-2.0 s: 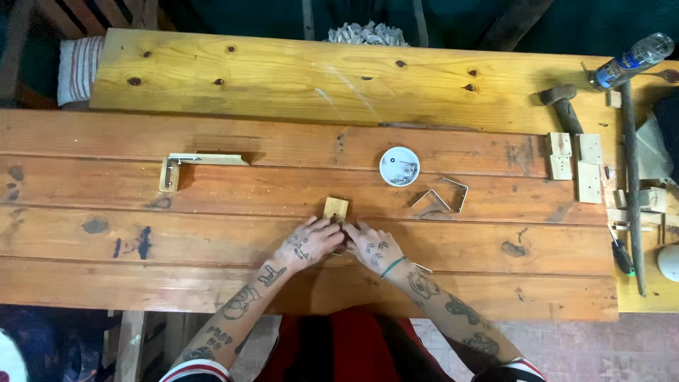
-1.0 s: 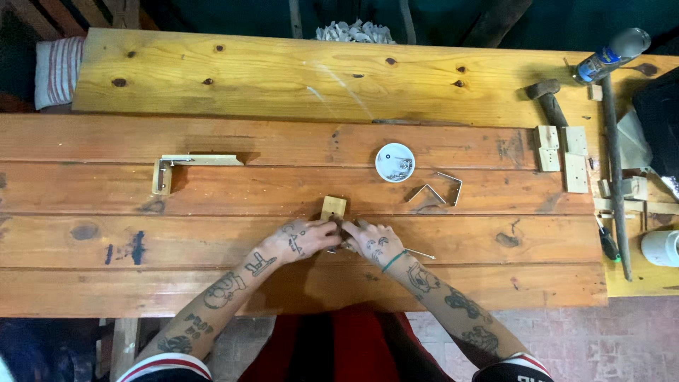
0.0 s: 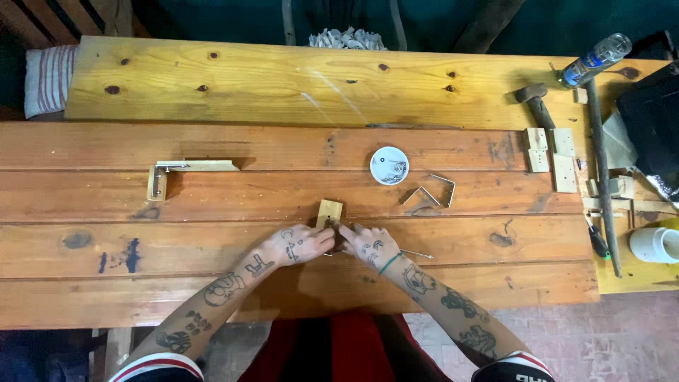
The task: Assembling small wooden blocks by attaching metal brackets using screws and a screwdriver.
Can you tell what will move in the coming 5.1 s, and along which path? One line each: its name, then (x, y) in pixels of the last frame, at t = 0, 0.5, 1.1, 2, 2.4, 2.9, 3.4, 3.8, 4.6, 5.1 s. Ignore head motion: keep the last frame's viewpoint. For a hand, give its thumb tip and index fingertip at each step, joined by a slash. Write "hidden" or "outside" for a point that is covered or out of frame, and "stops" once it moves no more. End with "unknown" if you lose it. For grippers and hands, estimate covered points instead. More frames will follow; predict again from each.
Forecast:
long tan wooden block: (329, 216) (330, 220) (330, 215) (326, 225) (330, 215) (329, 212) (325, 229) (322, 226) (317, 219) (346, 211)
metal L-bracket: (330, 249) (331, 244) (328, 243) (331, 240) (328, 243) (324, 245) (323, 249) (321, 256) (339, 281) (384, 270)
black and yellow screwdriver: (414, 253) (416, 254) (412, 258) (414, 259) (414, 258) (411, 257) (415, 263) (453, 315) (424, 322) (396, 296)
left hand: (328, 245)/(329, 243) (326, 231)/(328, 228) (327, 234)/(329, 228) (315, 211)/(322, 215) (318, 239)/(325, 230) (332, 227)/(325, 237) (354, 189)/(348, 195) (393, 174)/(402, 166) (325, 235)/(318, 209) (344, 224)/(369, 211)
right hand: (348, 245)/(342, 232) (347, 245)/(345, 235) (349, 249)/(344, 233) (346, 244)/(338, 229) (347, 245)/(342, 234) (348, 252)/(344, 237) (348, 247)/(343, 227) (397, 270)/(399, 266) (365, 296)/(366, 289) (385, 293)/(383, 281)

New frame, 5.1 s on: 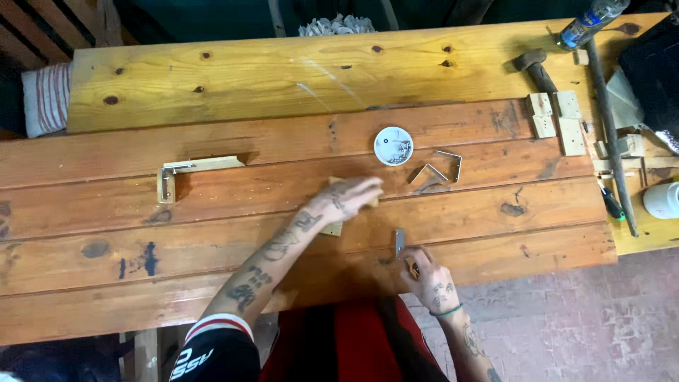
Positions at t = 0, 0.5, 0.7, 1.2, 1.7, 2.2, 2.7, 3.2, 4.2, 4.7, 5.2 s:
short pale wooden block: (332, 228) (327, 220) (329, 219) (319, 205) stops
metal L-bracket: (399, 246) (380, 229) (346, 209) (339, 234) (330, 220) (331, 218) (333, 219) (328, 217) (327, 203) stops
black and yellow screwdriver: (414, 270) (412, 256) (367, 236) (366, 236) (382, 212) (385, 203) (393, 208) (384, 201) (398, 187) stops
left hand: (355, 204)/(378, 189) (337, 243)/(317, 225) (332, 233)/(318, 227) (338, 248)/(338, 244) (326, 250)/(323, 238) (324, 240)/(319, 235) (325, 238)/(323, 220) (326, 238)/(320, 217) (336, 229)/(327, 210) (336, 232)/(326, 212) (332, 233)/(325, 210)
right hand: (402, 268)/(399, 257) (393, 248)/(391, 245) (355, 232)/(352, 230) (352, 249)/(347, 226) (334, 206)/(336, 204) (337, 208)/(344, 205) (330, 200)/(341, 202) (334, 206)/(342, 208) (396, 154)/(403, 150) (398, 151)/(402, 147) (331, 216)/(332, 210)

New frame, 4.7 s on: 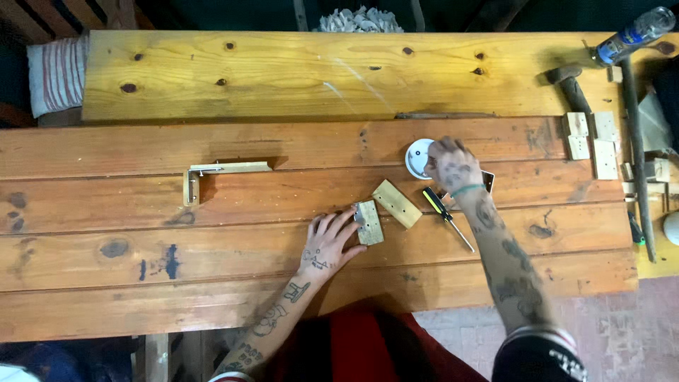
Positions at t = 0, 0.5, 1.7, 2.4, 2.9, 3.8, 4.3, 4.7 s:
black and yellow screwdriver: (445, 215) (445, 215) (445, 215) (445, 215) (445, 215) (447, 200) (448, 190) (378, 205)
left hand: (366, 248)/(357, 226) (361, 248)/(355, 224) (360, 247)/(354, 225) (361, 248)/(352, 226) (362, 249)/(352, 227) (359, 219)/(354, 216) stops
right hand: (430, 165)/(435, 162) (361, 230)/(363, 224) (423, 176)/(424, 174) (404, 199)/(400, 185) (358, 217)/(356, 215) (423, 196)/(425, 192) (441, 199)/(454, 169) (380, 202)/(379, 175)

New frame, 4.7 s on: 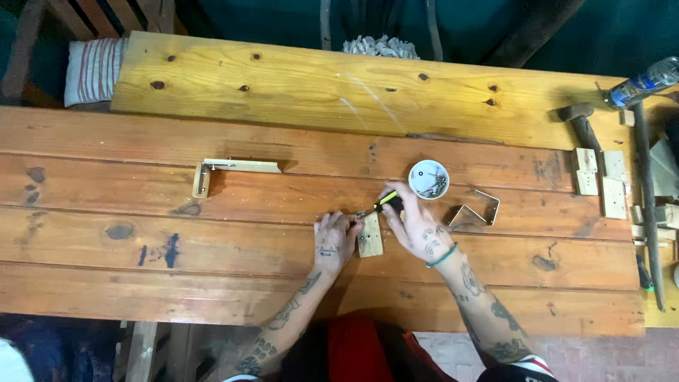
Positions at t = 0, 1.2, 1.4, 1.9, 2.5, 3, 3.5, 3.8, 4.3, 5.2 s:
black and yellow screwdriver: (382, 204) (368, 204) (370, 206) (362, 209) (361, 214) (360, 223) (364, 214) (363, 204) hidden hidden
right hand: (384, 207)/(386, 179) (373, 207)/(371, 193) (364, 205)/(380, 196) (362, 219)/(373, 210) (374, 220)/(368, 214) (369, 230)/(355, 222) (361, 215)/(352, 200) (363, 214)/(371, 206) (373, 221)/(360, 217) (353, 205)/(383, 203)

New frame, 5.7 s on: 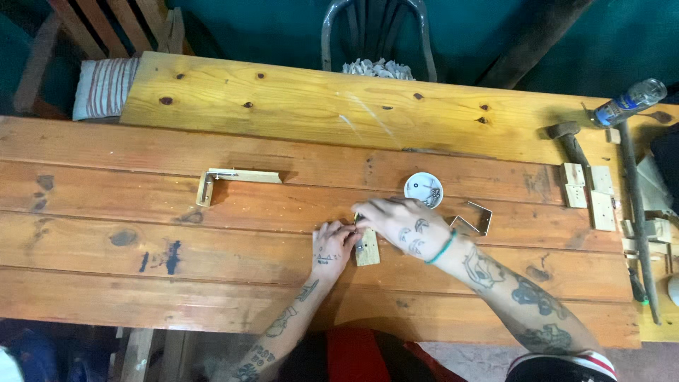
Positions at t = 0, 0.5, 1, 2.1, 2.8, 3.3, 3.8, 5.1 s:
black and yellow screwdriver: (359, 216) (363, 217) hidden (363, 220) (395, 217) (393, 238) (391, 245) (379, 238)
left hand: (360, 237)/(356, 234) (360, 238)/(357, 233) (362, 238)/(358, 232) (362, 236)/(357, 232) (356, 248)/(361, 246) (354, 250)/(360, 248) (355, 249)/(361, 249) (361, 249)/(361, 247)
right hand: (373, 226)/(366, 221) (366, 206)/(366, 205) (358, 216)/(372, 214) (368, 226)/(358, 217) (399, 215)/(404, 205) (400, 236)/(400, 225) (396, 246)/(397, 234) (382, 243)/(378, 228)

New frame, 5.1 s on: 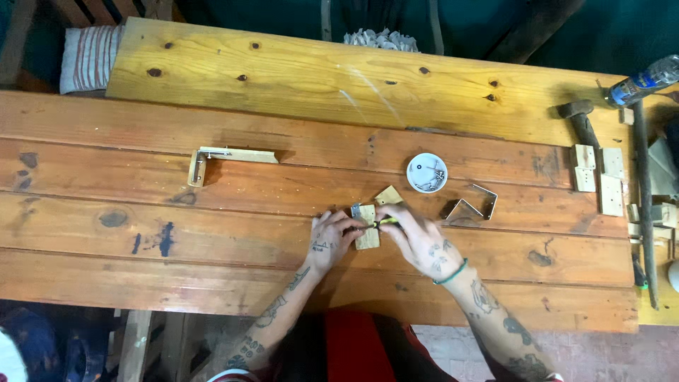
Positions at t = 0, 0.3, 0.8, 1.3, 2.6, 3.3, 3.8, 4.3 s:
short pale wooden block: (367, 227) (367, 227) (367, 227) (367, 227) (367, 227) (367, 227) (367, 227) (390, 232)
black and yellow screwdriver: (381, 223) (364, 217) (360, 214) (366, 213) hidden hidden (435, 231) (443, 263)
left hand: (362, 232)/(361, 230) (364, 234)/(360, 231) (362, 234)/(358, 231) (359, 235)/(356, 231) (355, 233)/(350, 234) (364, 236)/(355, 233) (345, 226)/(339, 212) (356, 226)/(351, 211)
right hand: (384, 228)/(380, 213) (368, 227)/(359, 211) (374, 228)/(364, 215) (371, 232)/(365, 224) (356, 225)/(363, 219) (363, 237)/(365, 227) (471, 239)/(466, 238) (447, 282)/(464, 273)

